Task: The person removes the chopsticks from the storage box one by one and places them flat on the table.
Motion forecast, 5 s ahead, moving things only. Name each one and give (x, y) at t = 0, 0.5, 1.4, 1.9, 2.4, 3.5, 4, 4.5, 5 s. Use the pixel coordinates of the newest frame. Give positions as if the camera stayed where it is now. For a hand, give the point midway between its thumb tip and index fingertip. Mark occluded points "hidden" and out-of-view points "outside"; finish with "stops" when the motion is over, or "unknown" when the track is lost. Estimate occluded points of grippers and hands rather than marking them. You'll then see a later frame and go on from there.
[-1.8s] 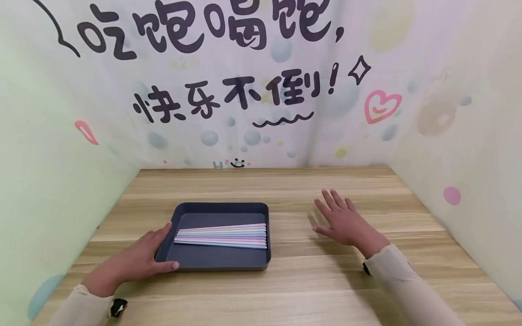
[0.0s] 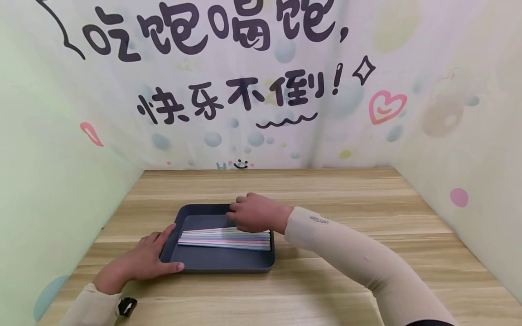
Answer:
right hand: (234, 221) (220, 218) (214, 219) (212, 222) (214, 221) (218, 226) stops

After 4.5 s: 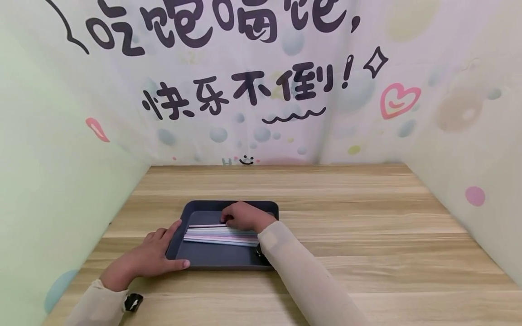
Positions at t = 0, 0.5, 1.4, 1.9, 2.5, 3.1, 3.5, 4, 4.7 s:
pink chopstick: (232, 225) (232, 225) (231, 223) (231, 220) (230, 222) (230, 217) (231, 211) (261, 211) (310, 219)
right hand: (223, 223) (223, 223) (221, 222) (220, 220) (221, 221) (221, 217) (224, 211) (252, 210) (300, 220)

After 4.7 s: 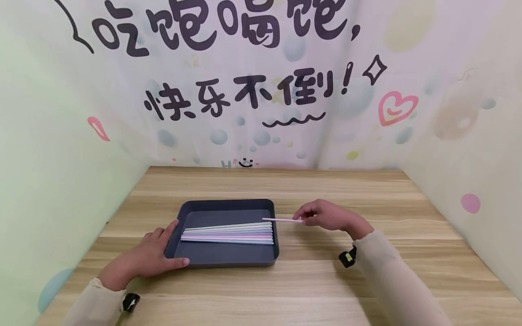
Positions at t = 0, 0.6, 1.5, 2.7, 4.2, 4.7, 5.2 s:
pink chopstick: (308, 221) (331, 246) (332, 256) stops
right hand: (299, 222) (320, 247) (320, 256) (282, 228) (229, 220) stops

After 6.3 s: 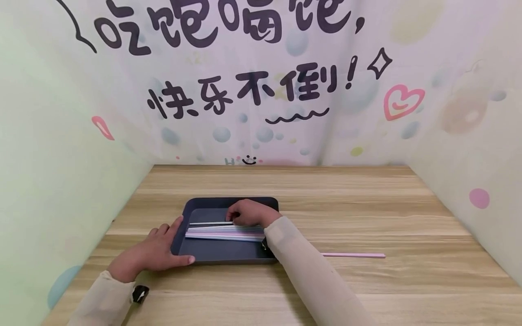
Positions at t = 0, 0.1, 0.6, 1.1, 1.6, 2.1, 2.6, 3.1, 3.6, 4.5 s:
pale green chopstick: (232, 223) (233, 223) (234, 222) (233, 217) (232, 214) (239, 207) (268, 210) (299, 212) (323, 218) (340, 240)
right hand: (230, 221) (229, 221) (229, 222) (229, 217) (228, 213) (237, 206) (265, 210) (296, 212) (319, 219) (336, 240)

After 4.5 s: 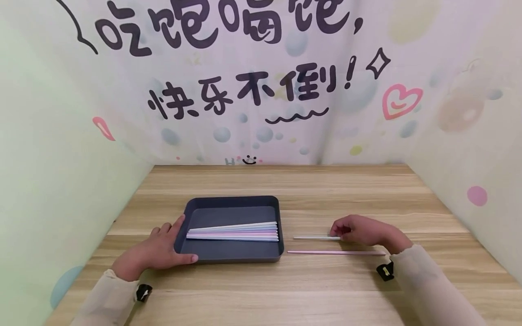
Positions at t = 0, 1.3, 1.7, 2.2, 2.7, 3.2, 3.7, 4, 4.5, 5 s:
right hand: (336, 239) (331, 242) (332, 242) (326, 231) (299, 224) (274, 220) (253, 213) (243, 213) (233, 221) (232, 220)

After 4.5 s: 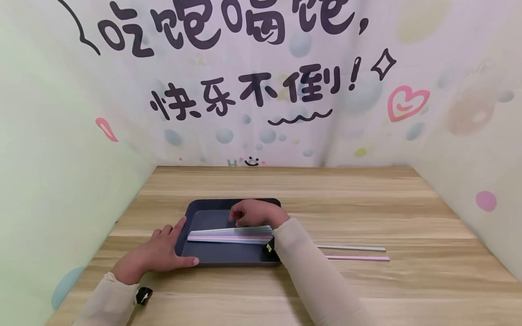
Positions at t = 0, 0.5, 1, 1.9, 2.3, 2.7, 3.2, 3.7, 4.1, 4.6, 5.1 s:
white chopstick: (234, 229) (234, 229) (234, 229) (235, 228) (235, 227) (235, 227) (235, 226) (234, 225) (233, 223) (232, 223) (239, 218)

